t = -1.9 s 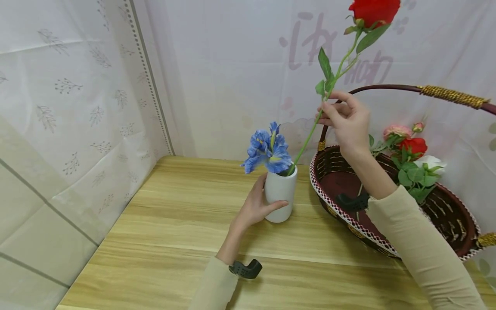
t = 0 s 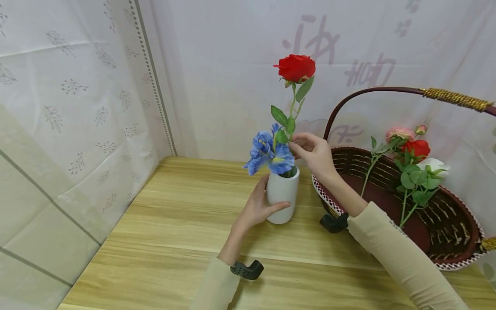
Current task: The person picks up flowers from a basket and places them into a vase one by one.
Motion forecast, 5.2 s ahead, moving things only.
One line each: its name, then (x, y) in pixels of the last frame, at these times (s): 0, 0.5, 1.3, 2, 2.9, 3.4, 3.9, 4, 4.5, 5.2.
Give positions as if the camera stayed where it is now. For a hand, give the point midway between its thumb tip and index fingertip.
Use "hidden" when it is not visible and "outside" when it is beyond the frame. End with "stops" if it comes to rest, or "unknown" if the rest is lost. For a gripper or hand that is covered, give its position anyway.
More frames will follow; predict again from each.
large red rose: (295, 96) (287, 103) (275, 110) stops
right hand: (285, 142) (282, 148) (280, 155) (281, 158) (294, 161) (312, 161) (332, 159) (335, 158) (353, 154) (369, 153)

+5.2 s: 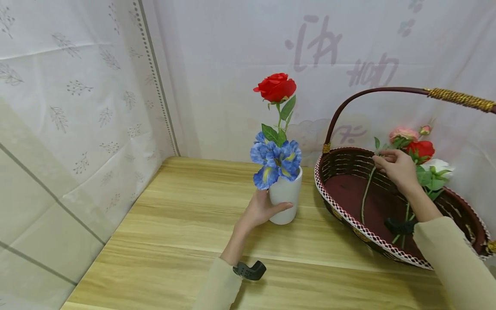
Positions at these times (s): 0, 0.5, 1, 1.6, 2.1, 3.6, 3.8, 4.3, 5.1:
pink peony with buds: (394, 146) (394, 146) (388, 151) (390, 151) (390, 150) (400, 140) (404, 135) (413, 129) (417, 126)
right hand: (372, 153) (376, 163) (370, 169) (372, 169) (374, 168) (384, 157) (387, 153) (396, 143) (401, 134)

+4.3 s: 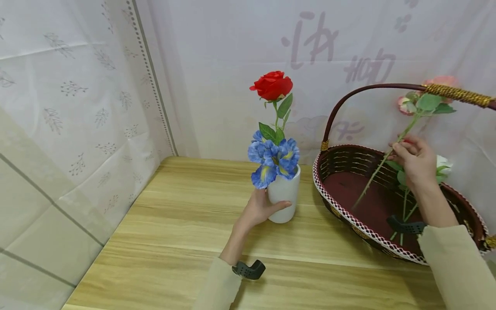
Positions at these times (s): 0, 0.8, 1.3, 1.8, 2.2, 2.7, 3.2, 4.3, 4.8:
pink peony with buds: (410, 126) (415, 123) (405, 126) (390, 135) (379, 142) (369, 149) (360, 154) (341, 147) (335, 135)
right hand: (394, 140) (398, 131) (388, 138) (372, 152) (359, 161) (347, 171) (339, 177) (325, 170) (319, 162)

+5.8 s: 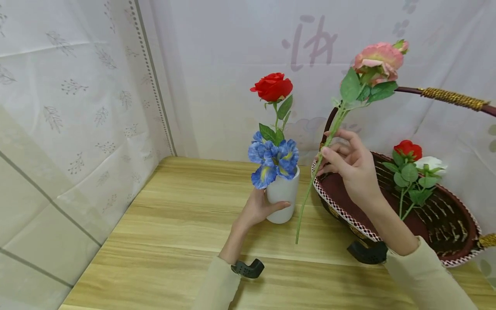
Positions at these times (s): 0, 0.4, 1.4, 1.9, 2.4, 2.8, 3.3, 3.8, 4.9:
pink peony with buds: (341, 115) (357, 91) (385, 56) (373, 57) (355, 69) (341, 82) (326, 93) (318, 103) (313, 115)
right hand: (320, 141) (334, 117) (355, 77) (343, 79) (327, 94) (317, 106) (306, 118) (300, 128) (296, 135)

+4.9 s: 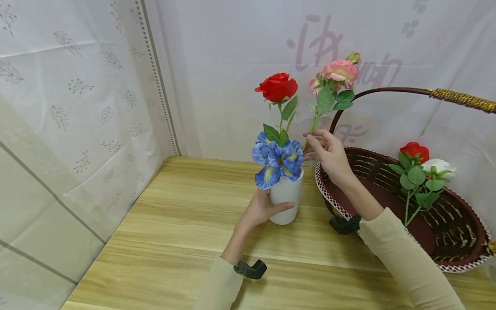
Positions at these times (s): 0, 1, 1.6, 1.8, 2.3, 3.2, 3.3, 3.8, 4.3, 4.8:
pink peony with buds: (318, 115) (308, 123) stops
right hand: (301, 136) (294, 148) (295, 150) (294, 150) (294, 152) (302, 163) (303, 164) (315, 170) (334, 172) (356, 169)

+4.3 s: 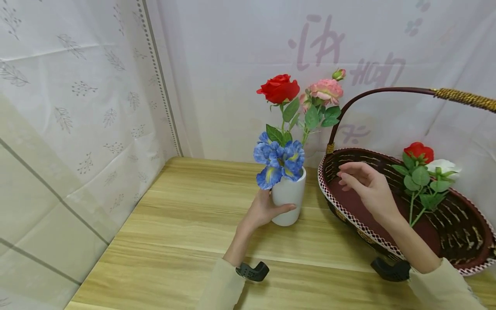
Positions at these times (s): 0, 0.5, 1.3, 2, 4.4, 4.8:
right hand: (336, 173) (358, 170) (398, 169) (415, 173) (409, 192) (403, 183)

